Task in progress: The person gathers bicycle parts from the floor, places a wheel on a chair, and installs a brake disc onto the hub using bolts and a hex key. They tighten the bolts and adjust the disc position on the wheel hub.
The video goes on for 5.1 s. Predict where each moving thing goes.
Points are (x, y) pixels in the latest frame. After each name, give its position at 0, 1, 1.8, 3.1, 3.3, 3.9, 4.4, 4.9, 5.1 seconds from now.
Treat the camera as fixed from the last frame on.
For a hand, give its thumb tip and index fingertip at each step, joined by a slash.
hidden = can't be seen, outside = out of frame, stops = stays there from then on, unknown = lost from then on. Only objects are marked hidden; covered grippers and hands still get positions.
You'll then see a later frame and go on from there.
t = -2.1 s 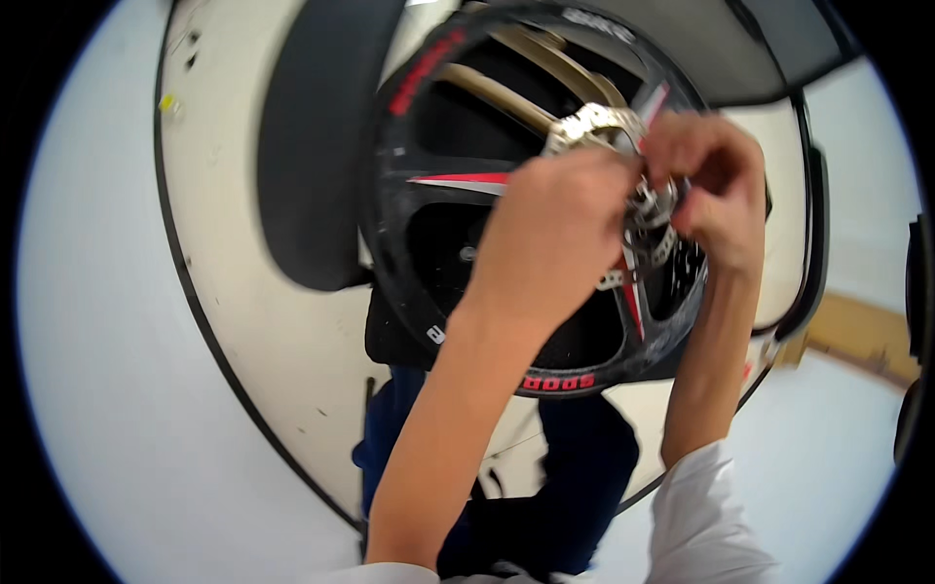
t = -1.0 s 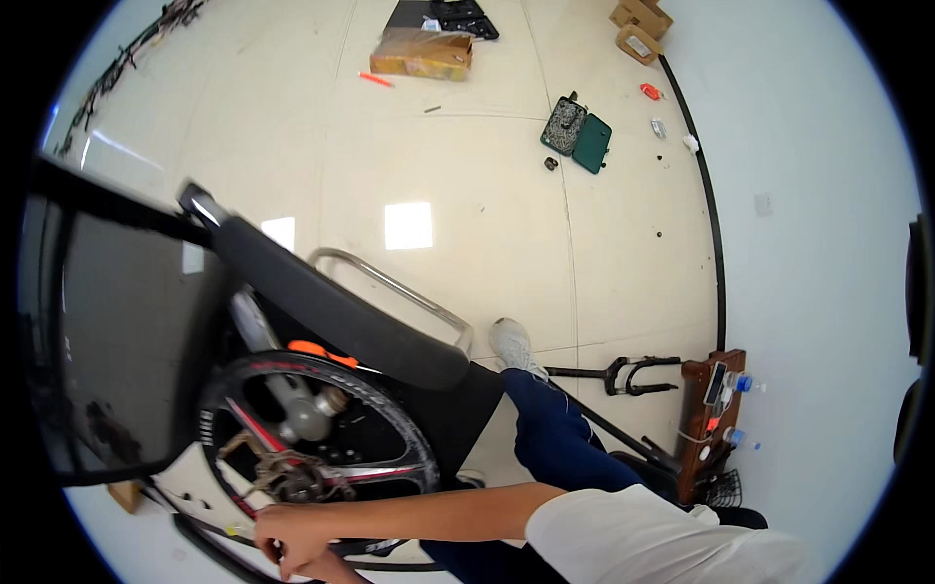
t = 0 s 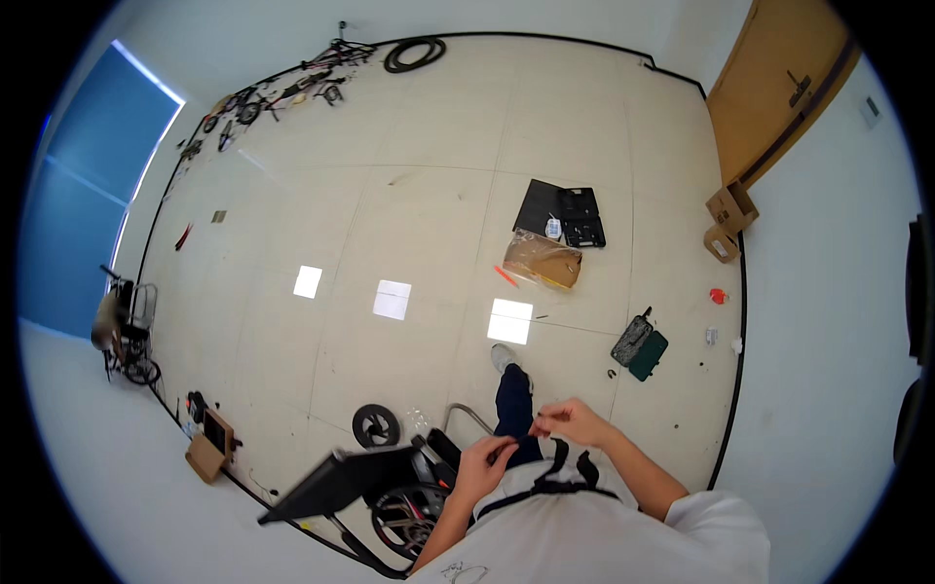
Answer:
black L-shaped hex key: hidden (359, 47) (383, 107) hidden hidden hidden hidden hidden hidden
left hand: (514, 447)/(511, 441) (325, 190)/(328, 194) (263, 118)/(265, 121) (344, 93)/(343, 92) (343, 93)/(344, 92) (343, 87)/(342, 88) (343, 98)/(343, 100) (328, 97)/(328, 99) (319, 91)/(320, 95)
right hand: (537, 420)/(535, 430) (349, 38)/(358, 43) (384, 106)/(384, 110) (352, 90)/(352, 90) (352, 92)/(352, 92) (349, 85)/(350, 85) (362, 88)/(364, 88) (351, 90)/(353, 91) (336, 93)/(338, 95)

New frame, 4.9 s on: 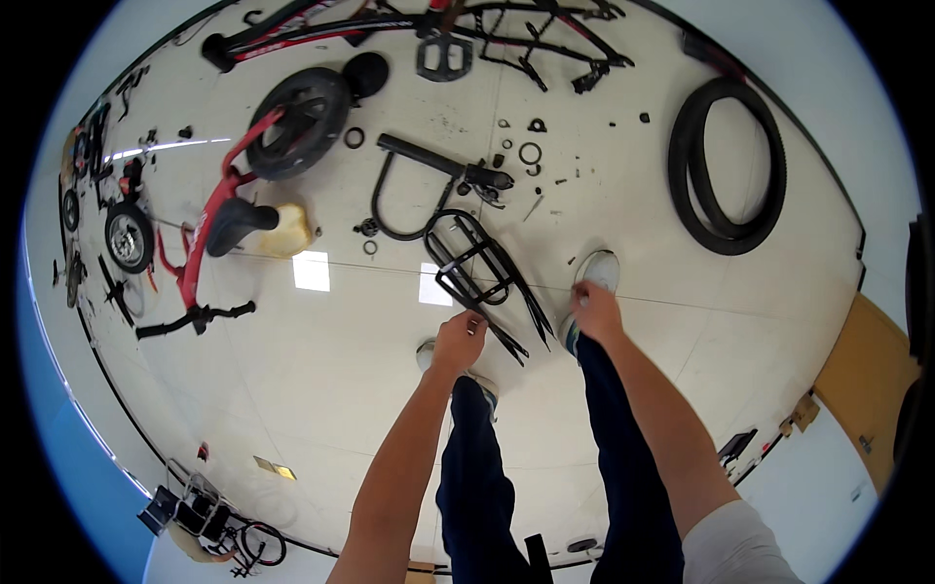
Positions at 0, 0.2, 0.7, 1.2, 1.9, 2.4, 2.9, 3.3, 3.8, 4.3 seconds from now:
black L-shaped hex key: hidden hidden hidden hidden (64, 325) hidden hidden hidden (77, 395) hidden
left hand: (485, 323)/(482, 324) (464, 348)/(463, 346) (337, 533)/(344, 526) outside (228, 544)/(235, 541) (93, 463)/(96, 460) (123, 466)/(126, 468) (73, 404)/(76, 401) (78, 380)/(81, 381) (74, 380)/(78, 382)
right hand: (574, 298)/(575, 290) (553, 364)/(555, 359) (412, 442)/(423, 426) (490, 458)/(506, 441) (64, 334)/(72, 330) (123, 393)/(130, 393) (54, 340)/(59, 339) (101, 389)/(106, 389) (74, 368)/(79, 368) (88, 366)/(92, 366)

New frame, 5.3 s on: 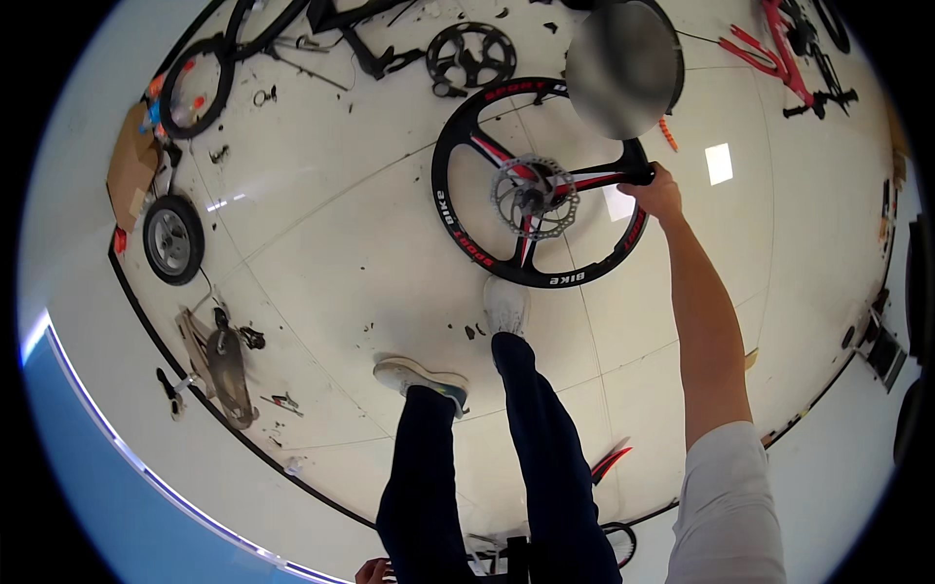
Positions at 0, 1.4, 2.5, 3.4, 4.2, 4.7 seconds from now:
black three-spoke bicycle wheel with brake disc: (538, 185) hidden (907, 268) hidden hidden (902, 365)

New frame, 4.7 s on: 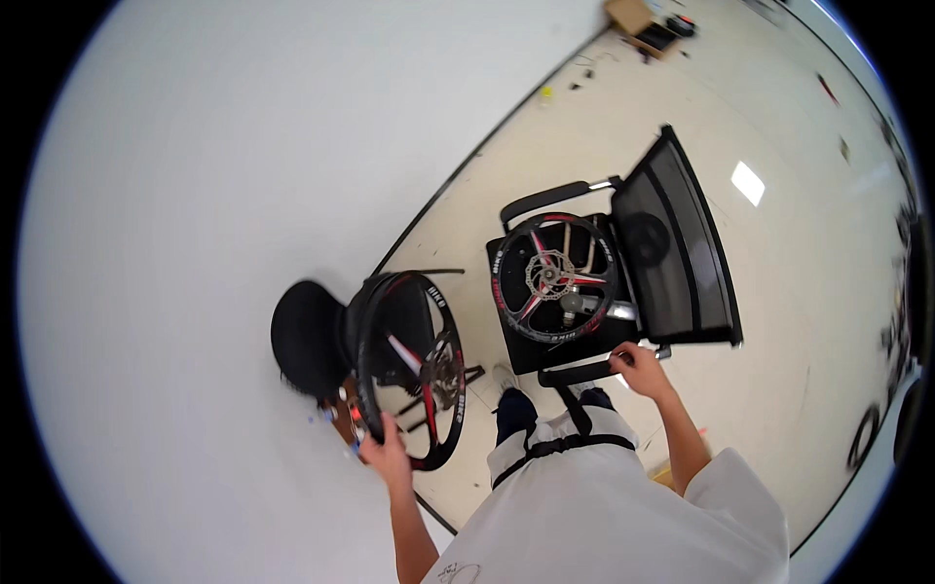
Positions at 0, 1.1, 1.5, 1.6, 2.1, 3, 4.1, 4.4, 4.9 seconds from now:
black three-spoke bicycle wheel with brake disc: (416, 371) (565, 285) stops
left hand: (384, 413)/(394, 429) (506, 252)/(506, 268) (400, 265)/(397, 269) (376, 277)/(374, 278) (388, 271)/(387, 273) (404, 296)/(403, 297) (379, 265)/(377, 257) (396, 296)/(389, 296) (437, 287)/(430, 290)
right hand: (612, 363)/(614, 362) (475, 492)/(473, 489) (390, 418)/(394, 415) (385, 404)/(390, 400) (357, 406)/(359, 403) (378, 383)/(378, 384) (377, 403)/(377, 407) (403, 389)/(399, 391) (433, 386)/(428, 389)

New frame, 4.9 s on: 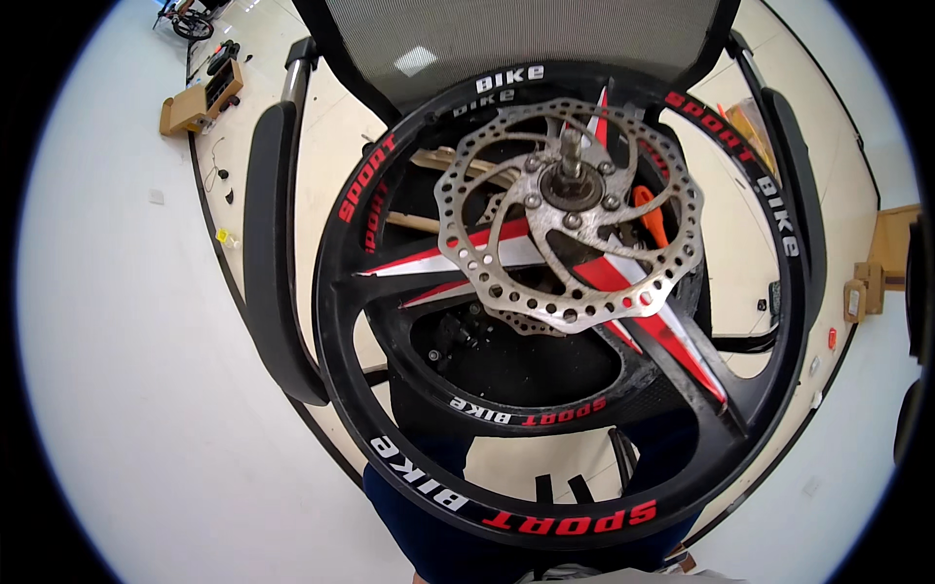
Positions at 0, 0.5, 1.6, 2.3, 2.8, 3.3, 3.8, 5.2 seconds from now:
black L-shaped hex key: hidden hidden (800, 401) (601, 233) (592, 89) (559, 214) (549, 140) (557, 148)
left hand: (465, 499)/(467, 507) (458, 501)/(463, 510) (486, 245)/(441, 233) (504, 311)/(471, 270) (482, 340)/(430, 294) (468, 264)/(445, 226) (557, 259)/(550, 205) (570, 261)/(549, 230)
right hand: (632, 523)/(632, 527) (639, 523)/(637, 524) (797, 405)/(793, 406) (619, 259)/(613, 232) (587, 138)/(600, 157) (536, 163)/(555, 180) (534, 189)/(539, 163) (563, 192)/(552, 165)

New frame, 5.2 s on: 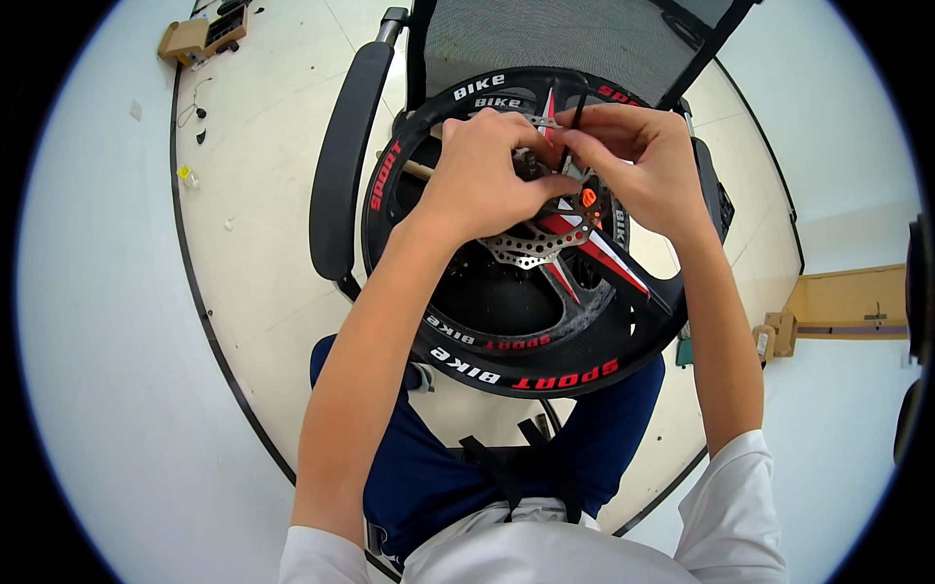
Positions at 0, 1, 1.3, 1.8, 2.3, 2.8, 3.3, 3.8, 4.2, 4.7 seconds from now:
black L-shaped hex key: (577, 117) (604, 102) (599, 100) (594, 101) (572, 108) (558, 106) (552, 91) (561, 108) (555, 91) (556, 92)
left hand: (561, 184)/(550, 167) (546, 184)/(547, 172) (548, 182)/(547, 168) (531, 136)/(529, 124) (532, 93)/(532, 67) (539, 108)/(561, 89) (554, 114)/(549, 101) (542, 132)/(545, 114) (558, 112)/(552, 94) (563, 107)/(552, 93)
right hand: (578, 134)/(569, 126) (602, 110)/(588, 103) (597, 109)/(582, 100) (590, 110)/(577, 103) (572, 123)/(556, 114) (559, 138)/(549, 120) (555, 147)/(553, 127) (560, 142)/(556, 131) (559, 141)/(541, 122) (558, 147)/(547, 126)

